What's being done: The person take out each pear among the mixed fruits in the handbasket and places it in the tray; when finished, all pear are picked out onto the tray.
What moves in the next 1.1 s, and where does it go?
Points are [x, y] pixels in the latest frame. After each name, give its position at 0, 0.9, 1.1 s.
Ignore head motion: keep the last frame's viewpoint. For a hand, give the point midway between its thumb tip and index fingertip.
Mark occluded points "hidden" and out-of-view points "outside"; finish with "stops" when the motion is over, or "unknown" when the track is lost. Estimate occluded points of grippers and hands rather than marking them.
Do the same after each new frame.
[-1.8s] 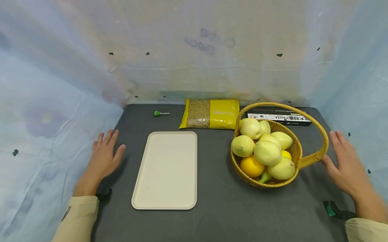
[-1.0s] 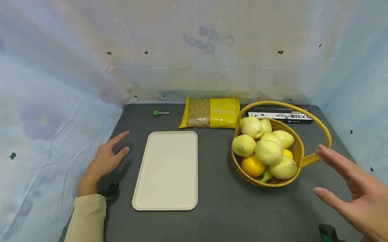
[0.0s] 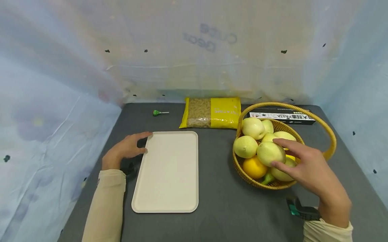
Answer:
pale green pear: [271, 154] [273, 144] [261, 137]
right hand: [270, 154] [272, 143] [260, 138]

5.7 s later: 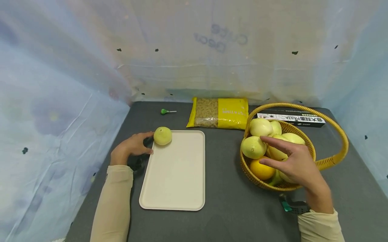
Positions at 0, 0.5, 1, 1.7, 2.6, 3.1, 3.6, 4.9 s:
pale green pear: [253, 147] [252, 148] [253, 150] [242, 137] [206, 121] [191, 127] [184, 135] [182, 137]
right hand: [260, 151] [249, 148] [251, 150] [243, 136] [204, 119] [189, 124] [180, 132] [237, 152]

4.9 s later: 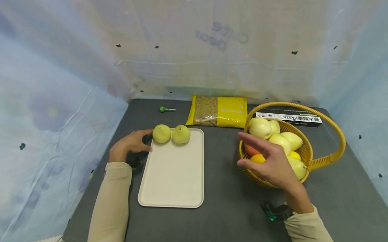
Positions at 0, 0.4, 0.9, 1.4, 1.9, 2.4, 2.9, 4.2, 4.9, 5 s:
pale green pear: [259, 128] [259, 128] [259, 128] [260, 129] [260, 131] [269, 141] [253, 145] [168, 150] [160, 151] [160, 151]
right hand: [237, 150] [272, 144] [263, 123] [254, 123] [256, 128] [267, 138] [252, 144] [165, 150] [158, 151] [158, 151]

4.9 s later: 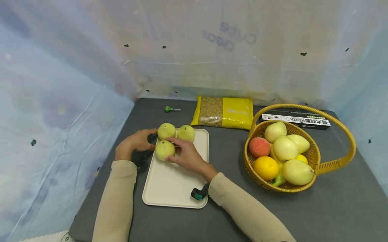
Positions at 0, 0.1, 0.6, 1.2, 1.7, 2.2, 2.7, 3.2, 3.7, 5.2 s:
pale green pear: [298, 172] [298, 172] [298, 172] [298, 172] [298, 172] [298, 172] [294, 171] [288, 161] [240, 150] [185, 153]
right hand: [163, 150] [163, 150] [194, 162] [277, 167] [293, 170] [294, 172] [288, 168] [283, 160] [235, 149] [181, 151]

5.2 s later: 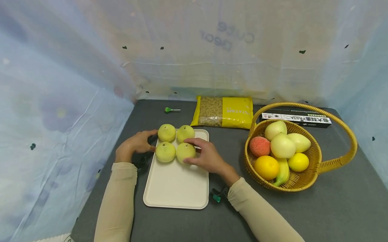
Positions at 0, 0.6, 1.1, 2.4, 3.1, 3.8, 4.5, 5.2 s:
pale green pear: [283, 146] [283, 146] [283, 146] [281, 147] [288, 149] [260, 153] [208, 161] [171, 171]
right hand: [181, 152] [191, 153] [238, 160] [277, 143] [281, 146] [255, 153] [203, 163] [165, 174]

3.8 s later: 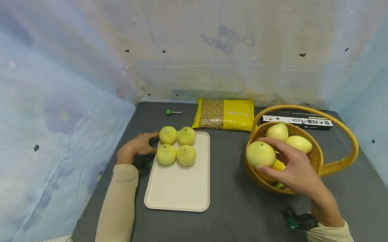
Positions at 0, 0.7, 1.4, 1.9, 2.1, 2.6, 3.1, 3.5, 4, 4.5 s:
pale green pear: [261, 155] [209, 163] [172, 173] [164, 174] stops
right hand: [255, 155] [204, 164] [166, 175] [158, 175] [156, 175] [157, 174] [188, 169] [247, 145] [273, 123] [278, 125]

